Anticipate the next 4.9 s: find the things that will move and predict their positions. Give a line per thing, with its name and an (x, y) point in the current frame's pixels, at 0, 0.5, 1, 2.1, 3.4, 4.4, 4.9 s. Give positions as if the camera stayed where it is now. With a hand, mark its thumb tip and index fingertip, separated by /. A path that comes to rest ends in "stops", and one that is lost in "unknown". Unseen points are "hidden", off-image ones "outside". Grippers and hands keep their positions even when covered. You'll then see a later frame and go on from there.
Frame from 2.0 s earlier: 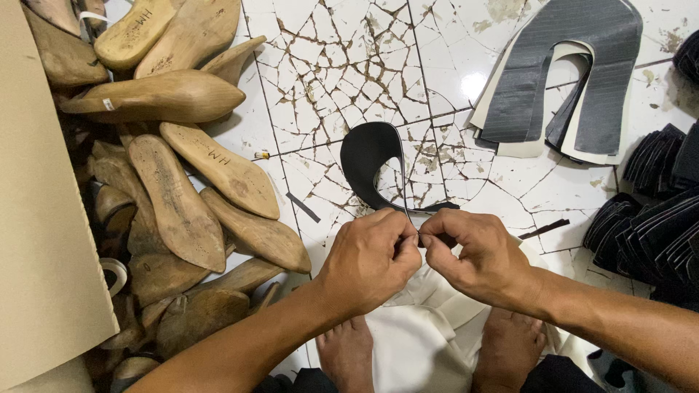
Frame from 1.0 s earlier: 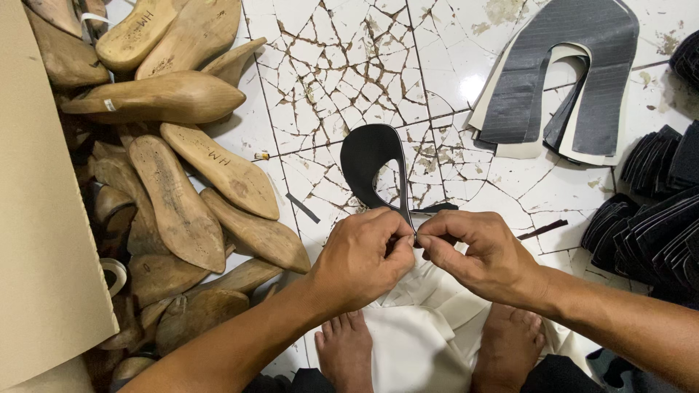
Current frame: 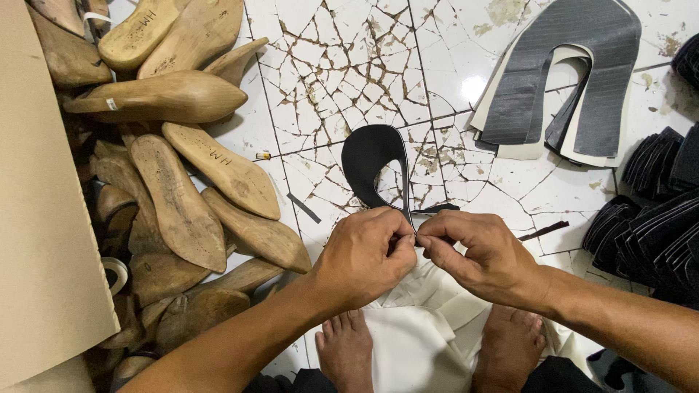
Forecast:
black U-shaped shoe upper: (370, 160) (371, 161) (394, 155) (396, 198) (419, 163) (432, 175) (428, 180)
left hand: (410, 244)/(402, 244) (412, 239)/(407, 235) (397, 198)/(400, 192) (382, 180)/(367, 117) (399, 252)/(403, 242) stops
right hand: (426, 245)/(422, 242) (432, 241)/(427, 239) (440, 211)/(433, 216) (439, 214)/(435, 210) (425, 253)/(415, 259) (427, 258)/(421, 268) (427, 251)/(417, 260)

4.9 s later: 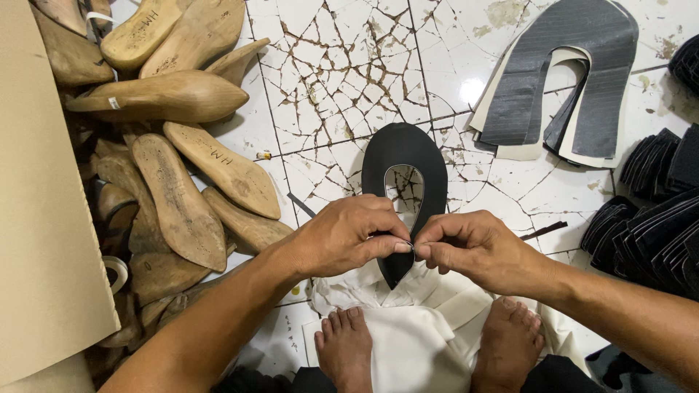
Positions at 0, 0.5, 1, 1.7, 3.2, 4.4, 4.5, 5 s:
black U-shaped shoe upper: (428, 180) (429, 180) (434, 177) (436, 177) (393, 178) stops
left hand: (404, 252)/(402, 242) (405, 249)/(404, 239) (408, 249)/(402, 241) (410, 245)/(402, 238) (410, 233)/(411, 232) (411, 236)/(405, 233) stops
right hand: (427, 251)/(417, 259) (425, 248)/(417, 257) (426, 250)/(417, 257) (429, 249)/(427, 253) (428, 235)/(423, 239) stops

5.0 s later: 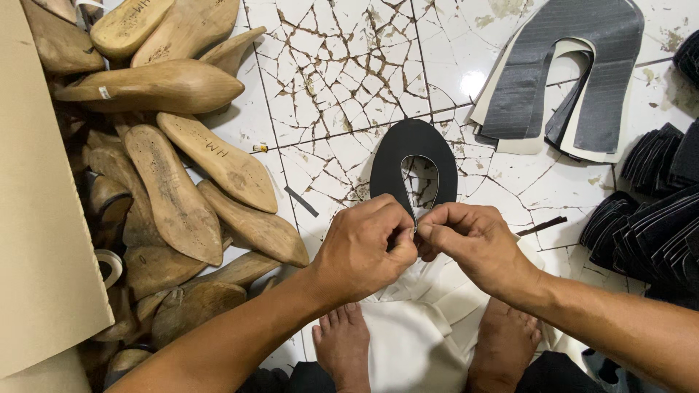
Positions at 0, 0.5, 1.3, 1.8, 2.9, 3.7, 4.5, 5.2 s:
black U-shaped shoe upper: (389, 175) (390, 174) (389, 176) (390, 176) (389, 177) (388, 179) (385, 183) (385, 189)
left hand: (408, 235)/(400, 233) (412, 237)/(404, 238) (412, 245)/(401, 245) (407, 242)/(404, 241) (408, 247)/(402, 248) (411, 248)/(407, 247) (411, 252)/(408, 252) (412, 260)/(406, 260)
right hand: (428, 230)/(420, 237) (424, 234)/(419, 239) (426, 244)/(422, 247) (423, 240)/(417, 248) (424, 245)/(423, 249) (429, 252)/(427, 252) (430, 254)/(428, 254) (430, 261)/(428, 260)

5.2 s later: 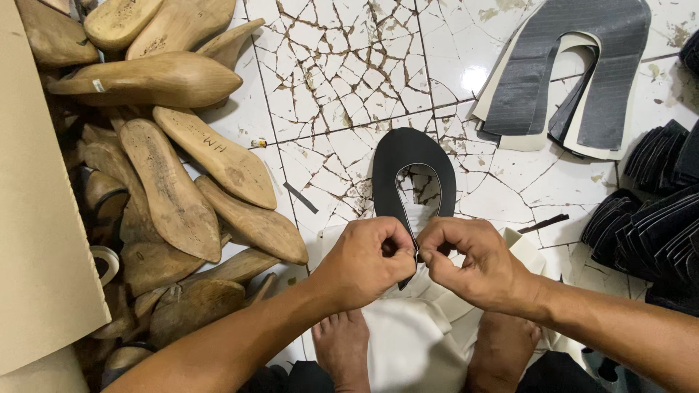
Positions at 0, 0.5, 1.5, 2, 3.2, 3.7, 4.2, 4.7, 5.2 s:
black U-shaped shoe upper: (386, 186) (385, 180) (381, 177) (379, 178) (384, 178) (387, 178) (385, 177) (384, 176) (379, 168)
left hand: (413, 258)/(407, 257) (409, 246)/(409, 243) (409, 255)/(400, 232) (410, 252)/(402, 235) (408, 247)/(409, 244) (412, 252)/(407, 251) (407, 254)/(405, 252) (411, 253)/(404, 252) (411, 234)/(409, 234)
right hand: (430, 258)/(428, 258) (432, 255)/(427, 253) (429, 254)/(422, 257) (425, 252)/(423, 258) (436, 252)/(429, 250) (430, 255)/(427, 250) (429, 253)/(428, 249) (425, 249)/(426, 245) (428, 236)/(426, 238)

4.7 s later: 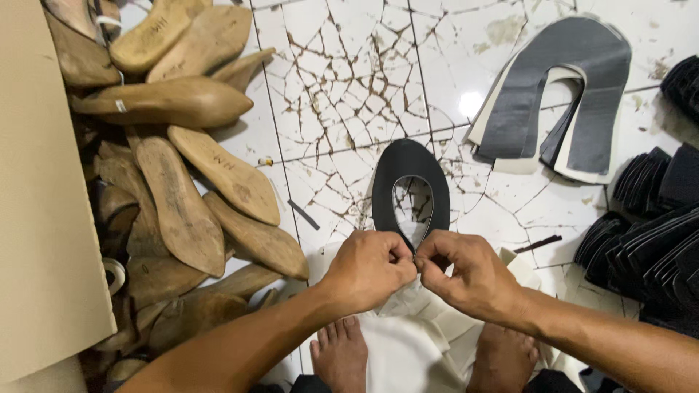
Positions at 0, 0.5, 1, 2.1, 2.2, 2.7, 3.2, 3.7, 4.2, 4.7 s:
left hand: (410, 270)/(404, 268) (411, 251)/(408, 251) (410, 254)/(406, 254) (409, 256)/(405, 256) (408, 259)/(403, 261) (407, 260)/(408, 260) (404, 270)/(403, 269) stops
right hand: (423, 266)/(425, 262) (427, 253)/(425, 255) (424, 255)/(422, 261) (427, 250)/(422, 261) (426, 252)/(421, 262) (430, 264)/(425, 264) (424, 271)/(423, 272) stops

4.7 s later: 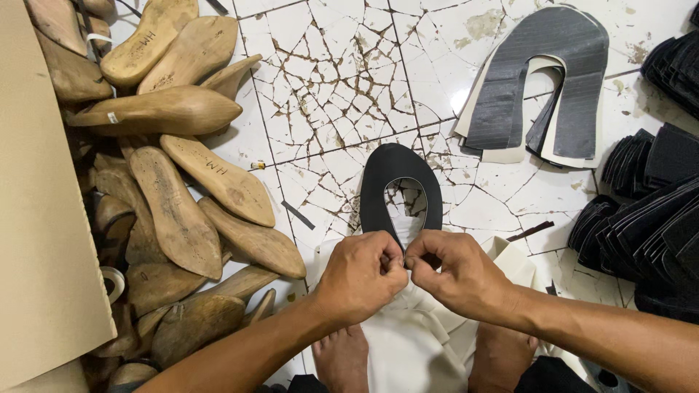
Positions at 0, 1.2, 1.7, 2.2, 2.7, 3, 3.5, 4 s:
black U-shaped shoe upper: (374, 196) (377, 200) (378, 203) (435, 207) (436, 266) (457, 318) (419, 300) (417, 299)
left hand: (398, 266)/(392, 262) (403, 267)/(399, 267) (410, 291)/(400, 259) (392, 248)/(390, 232) (403, 242)/(412, 226) (390, 259)/(399, 252) (392, 261)/(396, 254) (395, 257)/(399, 250)
right hand: (416, 266)/(413, 267) (419, 264)/(415, 269) (420, 256)/(418, 264) (414, 252)/(417, 243) (418, 246)/(413, 243) (419, 260)/(405, 266) stops

